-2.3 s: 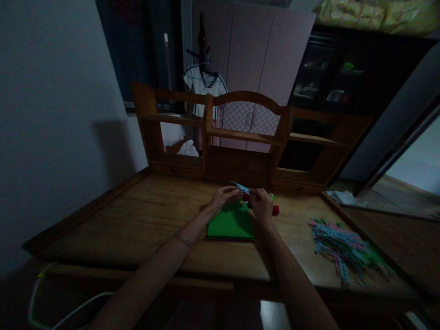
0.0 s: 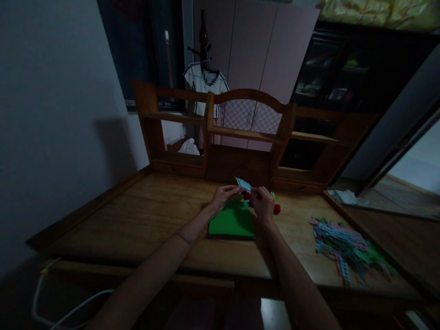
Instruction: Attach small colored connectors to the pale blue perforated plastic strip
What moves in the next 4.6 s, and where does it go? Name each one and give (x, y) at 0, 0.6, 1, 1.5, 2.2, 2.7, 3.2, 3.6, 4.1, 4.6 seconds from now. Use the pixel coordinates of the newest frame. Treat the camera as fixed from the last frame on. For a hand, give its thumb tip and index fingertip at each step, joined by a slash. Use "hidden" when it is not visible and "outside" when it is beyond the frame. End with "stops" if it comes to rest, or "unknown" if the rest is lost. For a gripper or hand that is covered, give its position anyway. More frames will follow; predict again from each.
left hand: (239, 189)/(240, 187) (239, 189)/(240, 187) (232, 183)/(237, 187) (231, 182)/(235, 184) (239, 189)/(237, 196) (238, 188)/(238, 192) stops

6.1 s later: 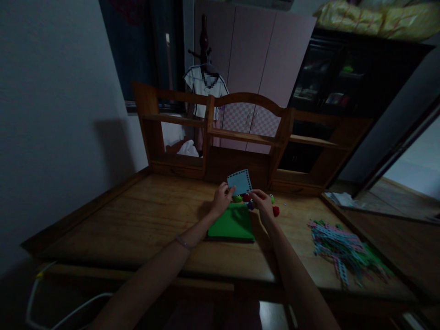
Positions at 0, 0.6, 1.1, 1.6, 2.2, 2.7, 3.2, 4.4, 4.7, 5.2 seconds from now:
left hand: (235, 188)/(235, 192) (235, 188)/(235, 193) (235, 189)/(235, 193) (236, 188)/(235, 194) (236, 188)/(235, 194) (236, 188)/(235, 194) (236, 188)/(235, 193) (239, 192)/(238, 195) (242, 196)/(239, 202) (242, 196)/(241, 201)

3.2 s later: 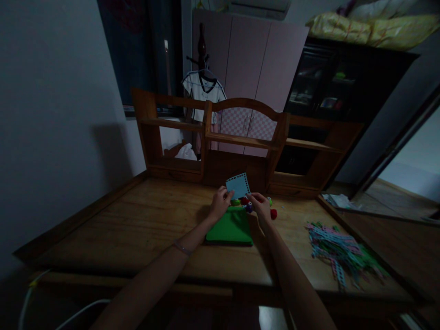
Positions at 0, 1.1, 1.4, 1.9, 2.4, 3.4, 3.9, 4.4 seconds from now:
left hand: (233, 192)/(233, 197) (237, 196)/(236, 198) (240, 199)/(237, 205) stops
right hand: (250, 196)/(249, 197) (251, 196)/(250, 195) (250, 196)/(249, 196) (249, 197)/(248, 196) (250, 196)/(249, 196) (260, 190)/(254, 197) (262, 190)/(256, 196) (273, 190)/(267, 202)

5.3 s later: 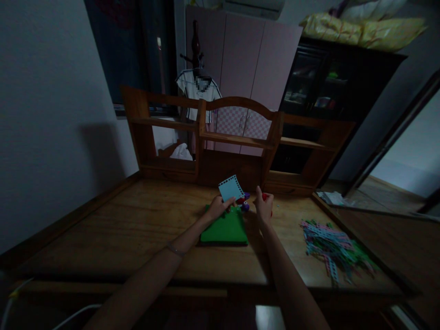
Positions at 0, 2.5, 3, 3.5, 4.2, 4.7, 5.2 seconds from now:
pale blue perforated square sheet: (231, 190) (223, 186) stops
left hand: (235, 198)/(234, 205) (227, 193)/(227, 201) stops
right hand: (260, 190)/(261, 194) (255, 195)/(258, 189) (251, 194)/(253, 188) (254, 193)/(255, 189) (258, 192)/(259, 190) stops

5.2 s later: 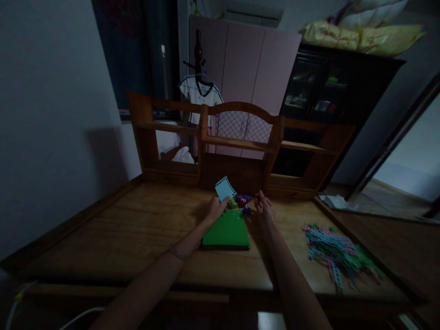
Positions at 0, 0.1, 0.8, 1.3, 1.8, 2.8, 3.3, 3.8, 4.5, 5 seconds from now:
right hand: (261, 195)/(261, 195) (261, 195)/(261, 195) (263, 194)/(260, 194) (260, 193)/(257, 196) (259, 194)/(255, 196) (256, 196)/(256, 191) (253, 197)/(253, 193) (254, 196)/(257, 194) (249, 200)/(253, 196) unknown

